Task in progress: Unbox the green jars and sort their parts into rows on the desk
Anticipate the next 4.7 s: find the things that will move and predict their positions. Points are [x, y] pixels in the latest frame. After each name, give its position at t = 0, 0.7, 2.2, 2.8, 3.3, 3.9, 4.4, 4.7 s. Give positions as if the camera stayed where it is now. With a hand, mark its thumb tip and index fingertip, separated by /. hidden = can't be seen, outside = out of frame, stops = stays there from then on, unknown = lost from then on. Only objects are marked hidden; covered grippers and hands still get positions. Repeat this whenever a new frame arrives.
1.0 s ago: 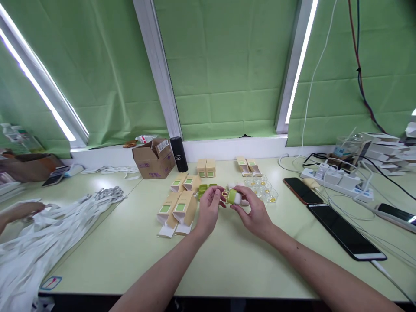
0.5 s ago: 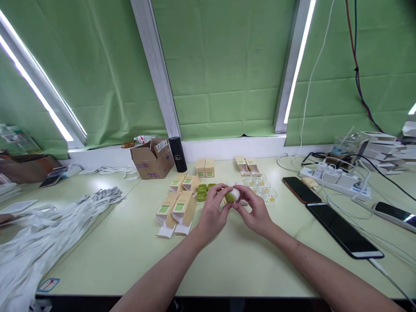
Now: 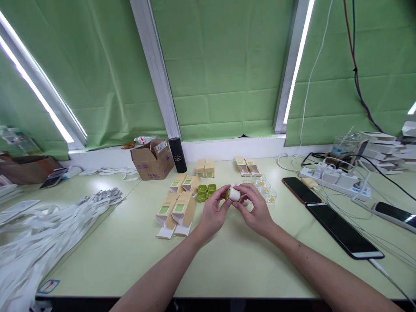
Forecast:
small white inner jar: [235, 195] [234, 199] [237, 196] [240, 190] [241, 189] [241, 193] [235, 197] [234, 199]
green square jar lid: [228, 194] [228, 197] [230, 197] [230, 197] [213, 192] stops
left hand: [231, 200]/[230, 187] [228, 199]/[229, 191] [234, 207]/[234, 190] [231, 202]/[229, 189] [218, 192]/[215, 181] stops
right hand: [235, 201]/[233, 189] [237, 203]/[231, 192] [238, 201]/[234, 191] [244, 192]/[240, 187] [244, 189]/[240, 185] [238, 197]/[242, 184] [239, 200]/[230, 191] [240, 202]/[232, 199]

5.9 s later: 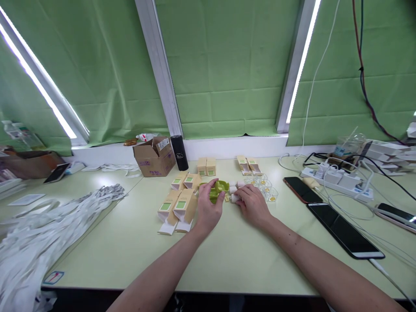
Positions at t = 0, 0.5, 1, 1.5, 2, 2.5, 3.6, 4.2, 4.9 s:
green square jar lid: [216, 191] [216, 190] [226, 190] [230, 194] [234, 199] [238, 195] [237, 198] [237, 196] [234, 194]
left hand: [222, 191]/[218, 180] [222, 192]/[218, 181] [228, 197]/[221, 184] [232, 198]/[226, 196] [231, 201]/[231, 215] [231, 197]/[226, 193] [230, 197]/[231, 199] [232, 198]/[231, 196] [233, 199]/[231, 186]
right hand: [241, 200]/[235, 197] [244, 199]/[238, 192] [240, 205]/[237, 190] [234, 213]/[237, 188] [234, 208]/[236, 192] [236, 203]/[236, 188] [236, 205]/[235, 191] [236, 202]/[233, 187] [236, 200]/[237, 186]

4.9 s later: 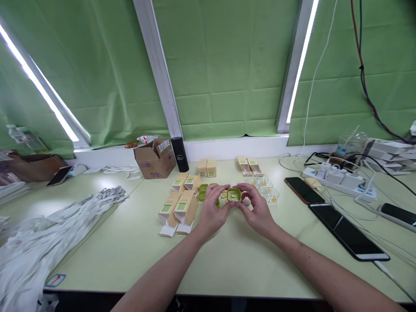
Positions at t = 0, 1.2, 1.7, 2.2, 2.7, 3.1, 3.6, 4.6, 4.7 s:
green square jar lid: [234, 195] [235, 203] [235, 201] [236, 198] [235, 197] [229, 192] [215, 184] [208, 183] [208, 183]
small yellow ring handle: [225, 196] hidden hidden hidden hidden [239, 199] [237, 197] [223, 202] [224, 202]
left hand: [234, 201]/[232, 188] [234, 205]/[237, 194] [235, 204]/[237, 193] [235, 203]/[236, 192] [234, 202]/[234, 191] [228, 197]/[226, 187] [215, 187]/[213, 183] [204, 183]/[208, 186] [205, 184]/[207, 187]
right hand: [237, 202]/[238, 187] [242, 199]/[235, 199] [243, 197]/[239, 199] [243, 198]/[239, 201] [244, 199]/[239, 202] [244, 200]/[240, 202] [242, 196]/[238, 199] [225, 200]/[223, 202] [226, 201]/[225, 204]

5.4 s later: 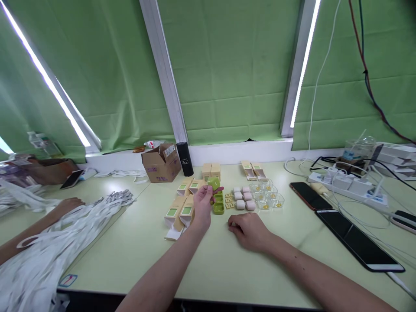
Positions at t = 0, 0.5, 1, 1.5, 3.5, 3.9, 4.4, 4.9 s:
green square jar lid: [214, 183] [208, 199] [209, 210] stops
small tan carton with green label: [216, 172] [216, 172] [216, 172] [216, 172] hidden [219, 175] [232, 194] [233, 207]
left hand: [213, 185]/[213, 190] [204, 199]/[208, 203] [205, 211]/[206, 220] [206, 212]/[207, 219] unknown
right hand: [234, 227]/[231, 230] [234, 227]/[230, 229] [234, 227]/[231, 230] [229, 228]/[222, 216] [231, 230]/[226, 227] [231, 229]/[226, 226] [246, 203]/[246, 193] [239, 208]/[239, 195]

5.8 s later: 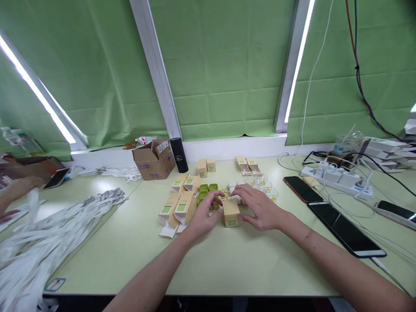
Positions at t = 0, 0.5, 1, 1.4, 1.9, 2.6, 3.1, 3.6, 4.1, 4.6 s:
small tan carton with green label: [231, 213] [231, 213] [233, 209] [227, 200] [226, 200] [228, 201] [231, 201] [230, 201] [227, 201] [226, 201]
left hand: [221, 209]/[224, 198] [218, 218]/[225, 197] [233, 221]/[227, 202] [224, 207]/[224, 195] [225, 208]/[227, 198] [227, 211]/[228, 196] [228, 211]/[229, 198] [227, 211]/[226, 191] [225, 209]/[224, 190] [224, 209]/[224, 190]
right hand: [238, 216]/[232, 198] [247, 210]/[244, 208] [248, 207]/[244, 203] [245, 204]/[242, 195] [236, 208]/[232, 197] [241, 206]/[239, 201] [254, 193]/[250, 187] [252, 201]/[237, 195] [247, 205]/[234, 197] [242, 203]/[236, 199]

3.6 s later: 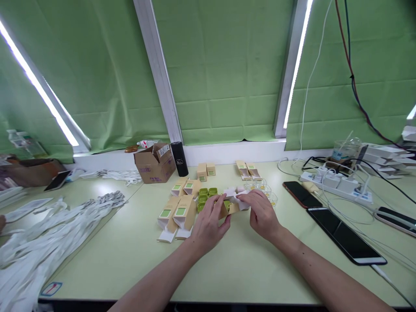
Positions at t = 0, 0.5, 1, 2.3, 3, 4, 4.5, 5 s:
small tan carton with green label: [229, 205] [227, 205] [225, 205] [220, 201] [223, 201] [213, 196] [211, 195] [211, 191]
clear jar with green lid: [227, 205] [226, 204] [228, 205] [239, 204] [234, 227] [243, 231] [237, 216] [234, 217]
left hand: [226, 215]/[225, 194] [224, 213]/[223, 194] [223, 213]/[224, 194] [218, 207]/[219, 191] [221, 210]/[230, 199] [211, 203]/[214, 186] [211, 201]/[208, 184] [212, 199]/[204, 183]
right hand: [251, 205]/[236, 199] [246, 209]/[233, 201] [241, 207]/[235, 203] [249, 196]/[249, 200] [233, 214]/[237, 216] [244, 220]/[241, 224] [242, 203]/[240, 207] [237, 207]/[235, 208]

